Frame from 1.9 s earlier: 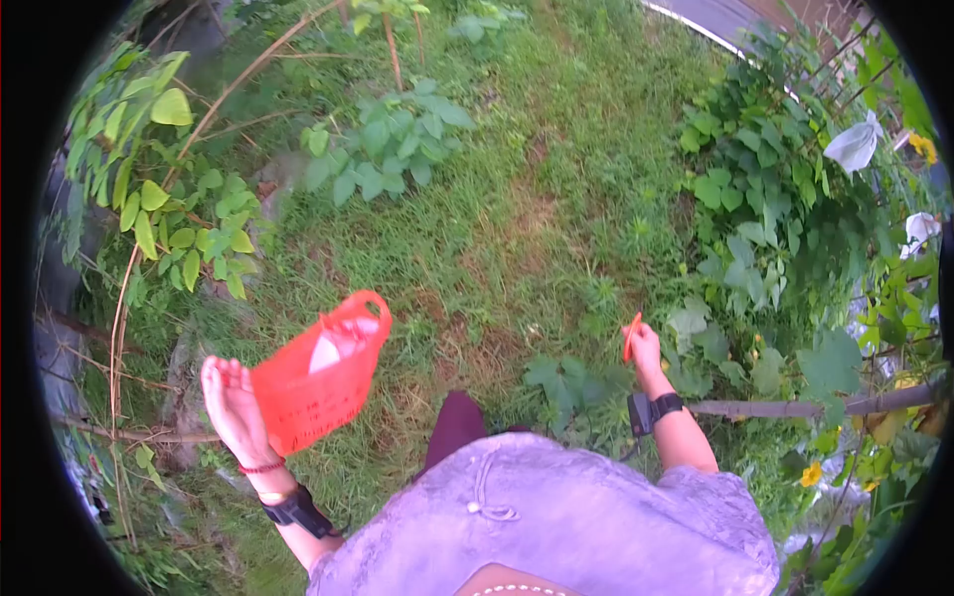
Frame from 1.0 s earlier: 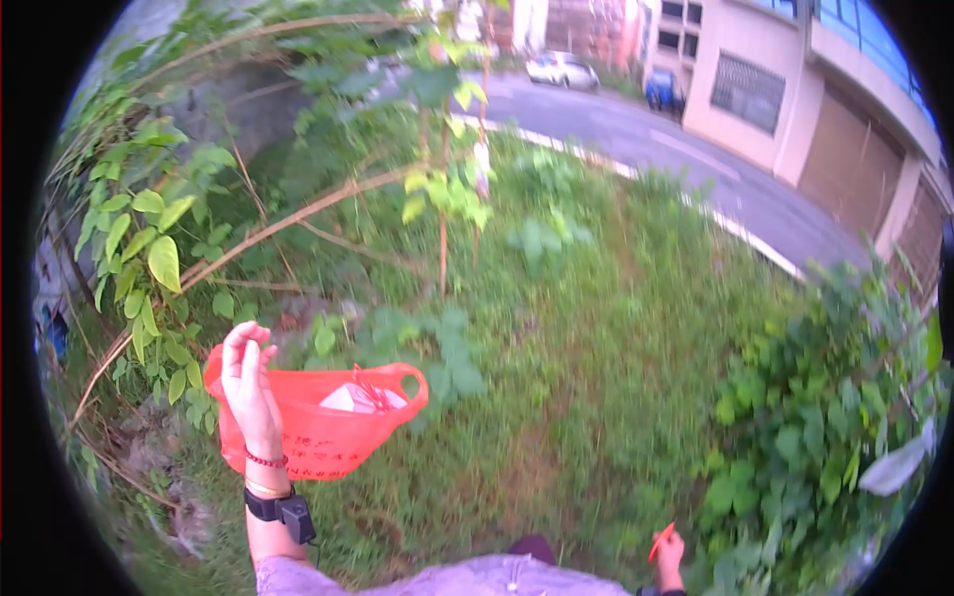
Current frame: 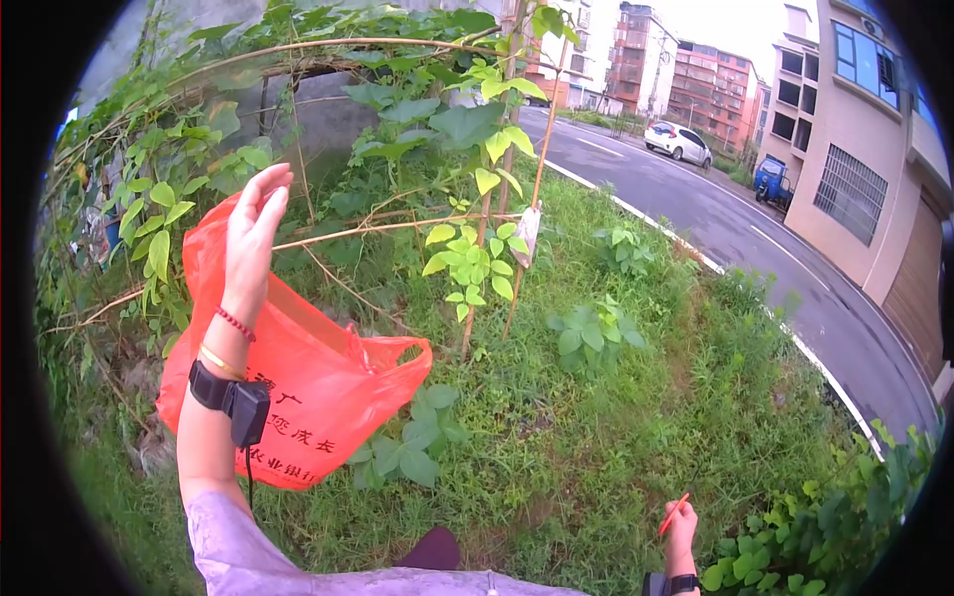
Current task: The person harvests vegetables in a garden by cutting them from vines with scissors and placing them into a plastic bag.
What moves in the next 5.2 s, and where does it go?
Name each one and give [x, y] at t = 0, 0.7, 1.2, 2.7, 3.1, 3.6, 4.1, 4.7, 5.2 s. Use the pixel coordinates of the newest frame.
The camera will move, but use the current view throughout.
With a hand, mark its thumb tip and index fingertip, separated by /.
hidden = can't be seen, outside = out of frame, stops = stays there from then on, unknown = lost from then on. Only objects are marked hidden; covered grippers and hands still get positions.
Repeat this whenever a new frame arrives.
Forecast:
red plastic bag: [306, 380] [401, 148] [443, 86] [443, 79] [440, 90] [411, 123] [416, 246] [348, 592] hidden
orange-handled scissors: [672, 516] [639, 207] [549, 3] outside [562, 29] [607, 98] [600, 299] [556, 486] [395, 563]
left hand: [277, 191]/[283, 169] [478, 56]/[468, 40] [501, 45]/[497, 42] [500, 50]/[496, 44] [496, 45]/[494, 42] [481, 71]/[476, 58] [459, 269]/[459, 242] outside/[322, 592] unknown
right hand: [669, 507]/[670, 507] [627, 213]/[632, 213] [537, 7]/[543, 8] outside [550, 29]/[551, 30] [596, 96]/[599, 98] [588, 298]/[591, 299] [551, 488]/[555, 491] [395, 571]/[397, 561]

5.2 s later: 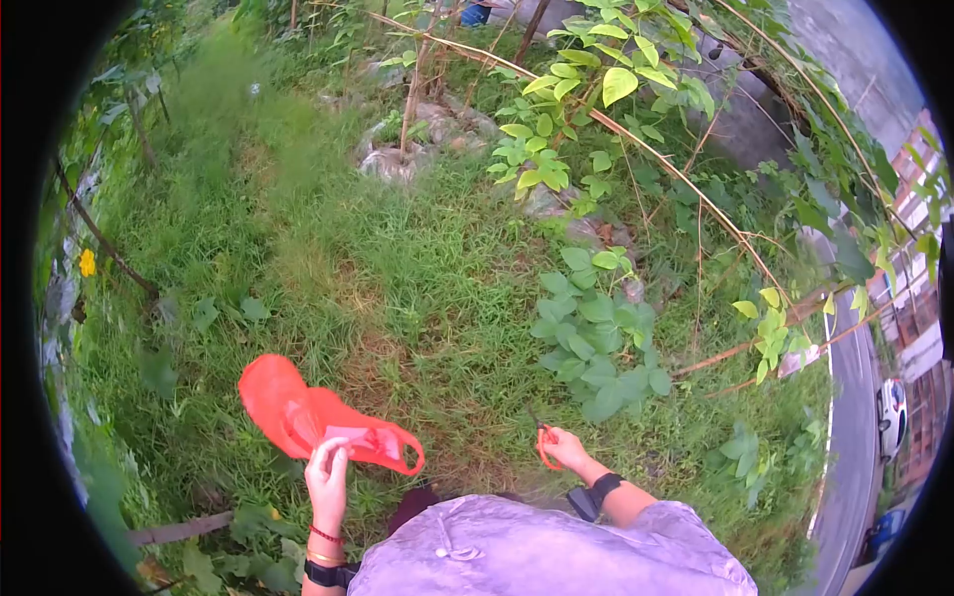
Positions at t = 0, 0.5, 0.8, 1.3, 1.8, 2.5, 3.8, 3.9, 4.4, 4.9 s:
red plastic bag: [316, 417] [253, 442] [288, 372] [266, 235] [297, 179] [288, 160] [500, 89] stops
orange-handled scissors: [544, 443] [489, 415] [415, 343] [338, 235] [283, 181] [315, 165] [581, 85] [579, 85] stops
left hand: [343, 452]/[346, 444] [274, 421]/[280, 415] [255, 353]/[263, 350] [297, 245]/[306, 243] [282, 173]/[289, 180] [311, 151]/[323, 159] [539, 97]/[534, 88] [538, 98]/[536, 91] [541, 94]/[537, 80] [537, 93]/[533, 94]
right hand: [538, 447]/[545, 442] [483, 418]/[490, 415] [410, 349]/[417, 346] [327, 236]/[335, 236] [305, 174]/[309, 174] [455, 93]/[458, 93] [580, 75]/[577, 88] [577, 76]/[575, 89] [573, 74]/[575, 90] [570, 80]/[571, 89]

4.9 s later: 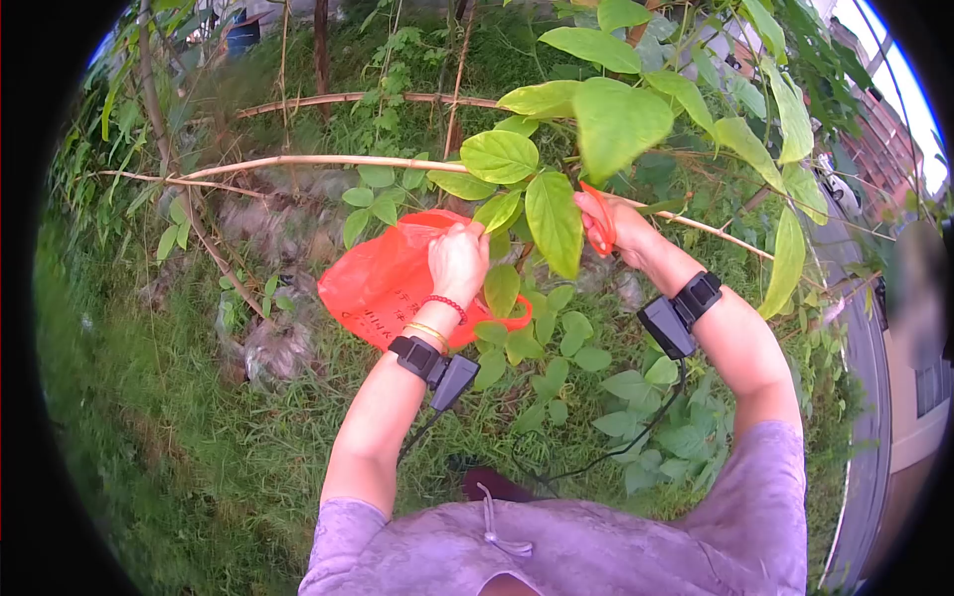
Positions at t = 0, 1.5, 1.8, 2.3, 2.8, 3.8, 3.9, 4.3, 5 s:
red plastic bag: [391, 283] outside outside [360, 594] outside outside outside outside outside
orange-handled scissors: [598, 218] [400, 522] [277, 504] [271, 461] [292, 440] [321, 416] [325, 425] [333, 429] [324, 484]
small yellow-green bean leaf: [496, 212] outside stops
left hand: [485, 237]/[477, 240] outside outside/[349, 579] [345, 582]/[339, 561] [376, 583]/[361, 557] [408, 589]/[404, 562] [412, 593]/[408, 564] outside/[431, 589] outside
right hand: [576, 192]/[587, 218] [400, 536]/[407, 530] [262, 505]/[268, 505] [257, 444]/[262, 460] [282, 423]/[284, 441] [309, 400]/[309, 415] [314, 406]/[316, 422] [319, 413]/[321, 426] [308, 480]/[314, 485]

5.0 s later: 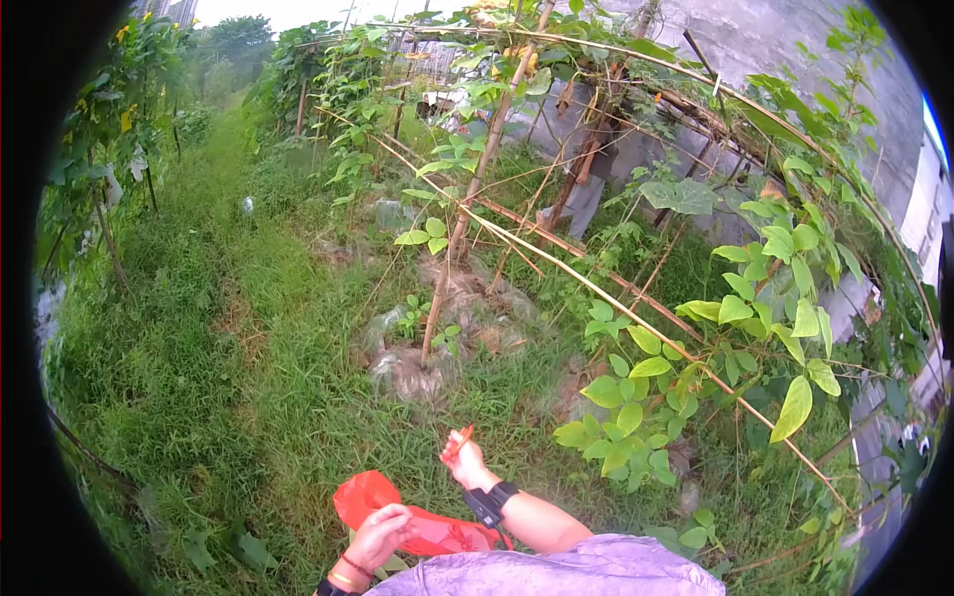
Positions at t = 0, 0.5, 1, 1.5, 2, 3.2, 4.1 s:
red plastic bag: [410, 521] [328, 547] [351, 556] [416, 528] [432, 527] [313, 547] [151, 540]
orange-handled scissors: [461, 443] [491, 493] [506, 458] [605, 356] [530, 530] [423, 497] [192, 519]
left hand: [402, 519]/[409, 515] [363, 543]/[367, 541] [354, 538]/[362, 542] [368, 522]/[370, 523] [391, 507]/[388, 508] [348, 542]/[347, 539] [182, 547]/[177, 531]
right hand: [453, 432]/[451, 438] [479, 489]/[480, 494] [496, 455]/[499, 461] [593, 350]/[587, 354] [521, 524]/[521, 531] [412, 507]/[416, 506] [188, 532]/[187, 535]

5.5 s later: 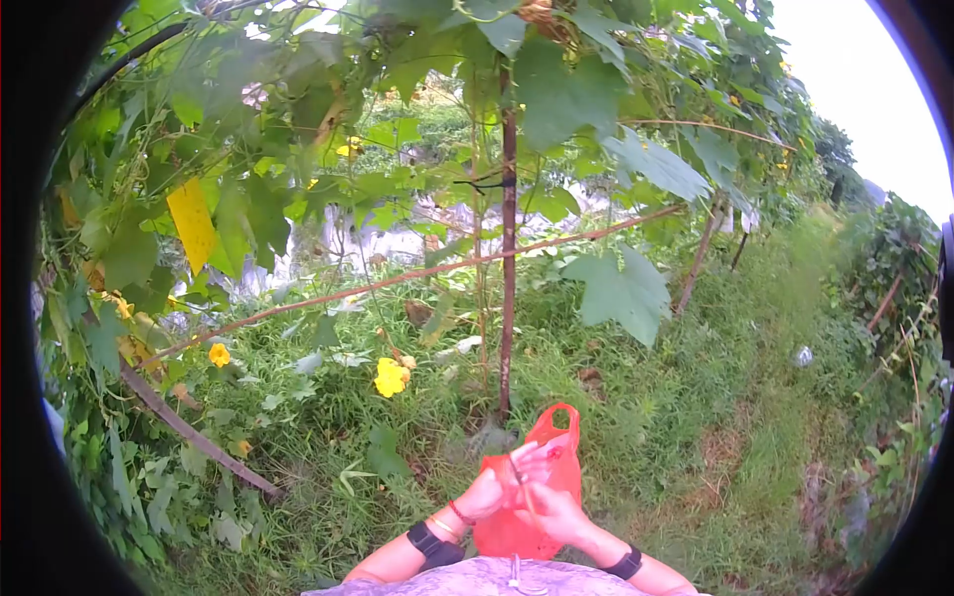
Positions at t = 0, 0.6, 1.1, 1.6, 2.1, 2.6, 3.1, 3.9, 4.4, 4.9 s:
red plastic bag: [534, 492] [470, 288] [548, 298] [566, 321] [517, 421] [533, 458] [517, 460] [481, 484] [530, 463] [638, 419]
orange-handled scissors: [523, 487] [715, 293] [631, 104] [590, 92] [668, 114] [607, 18] [597, 1] outside [693, 48] [742, 302]
large green gourd leaf: hidden hidden hidden hidden hidden outside outside [632, 43] [726, 51] [733, 315]
left hand: [528, 473]/[541, 446] [568, 226]/[507, 149] [537, 90]/[530, 83] [550, 76]/[542, 75] [496, 366]/[490, 352] [525, 425]/[512, 409] [498, 467]/[492, 458] [476, 493]/[471, 485] [521, 472]/[519, 465] [623, 387]/[614, 363]
right hand: [517, 514]/[522, 495] [701, 315]/[720, 292] [634, 119]/[643, 97] [598, 97]/[606, 94] [661, 108]/[662, 114] [598, 8]/[612, 26] [598, 5]/[611, 6] outside [691, 42]/[695, 41] [740, 307]/[743, 312]

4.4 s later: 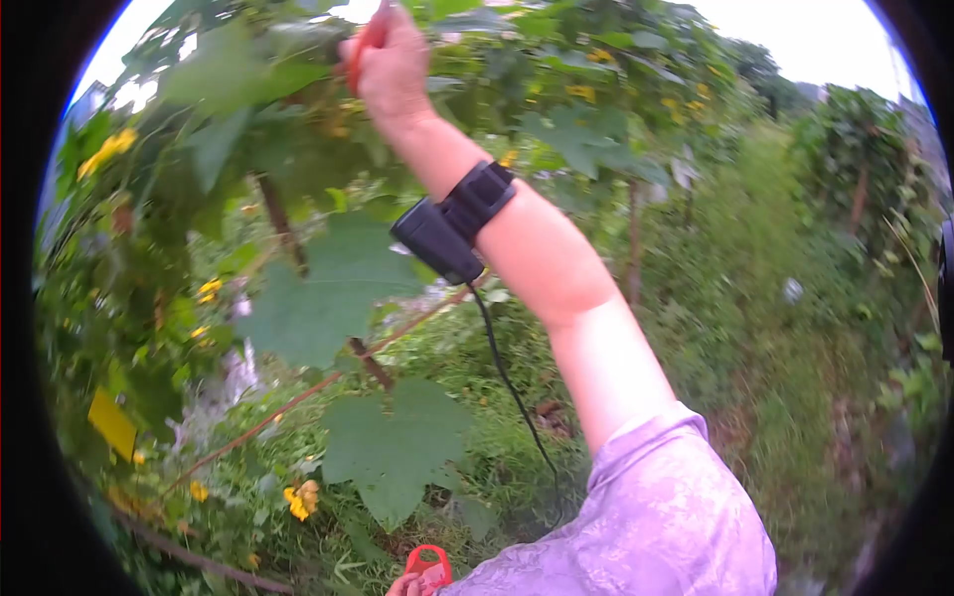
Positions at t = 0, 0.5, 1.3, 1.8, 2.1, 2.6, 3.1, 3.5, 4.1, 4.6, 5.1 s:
red plastic bag: [426, 572] [517, 529] [574, 464] [533, 373] [537, 347] [540, 435] [527, 453] [529, 458] [560, 449] [577, 415] [585, 402]
orange-handled scissors: [367, 42] [637, 354] [712, 364] [674, 241] [640, 157] [436, 17] [429, 19] [407, 15] outside [515, 21] [644, 190]
large green gourd leaf: [238, 72] [617, 386] hidden hidden hidden hidden hidden hidden hidden hidden hidden
large green gourd leaf: hidden hidden hidden hidden hidden hidden outside outside outside [454, 43] [573, 255]
left hand: [416, 582]/[415, 575] [481, 504]/[468, 476] [489, 393]/[456, 367] [483, 321]/[442, 300] [474, 302]/[416, 282] [445, 405]/[400, 396] [451, 426]/[407, 413] [465, 424]/[428, 418] [494, 410]/[466, 396] [533, 379]/[516, 362] [532, 354]/[522, 341]
right hand: [357, 38]/[365, 31] [632, 364]/[642, 367] [702, 377]/[714, 373] [664, 253]/[663, 244] [635, 172]/[634, 165] [417, 20]/[441, 26] [406, 17]/[427, 21] [382, 22]/[413, 18] outside [506, 28]/[501, 19] [628, 199]/[625, 189]

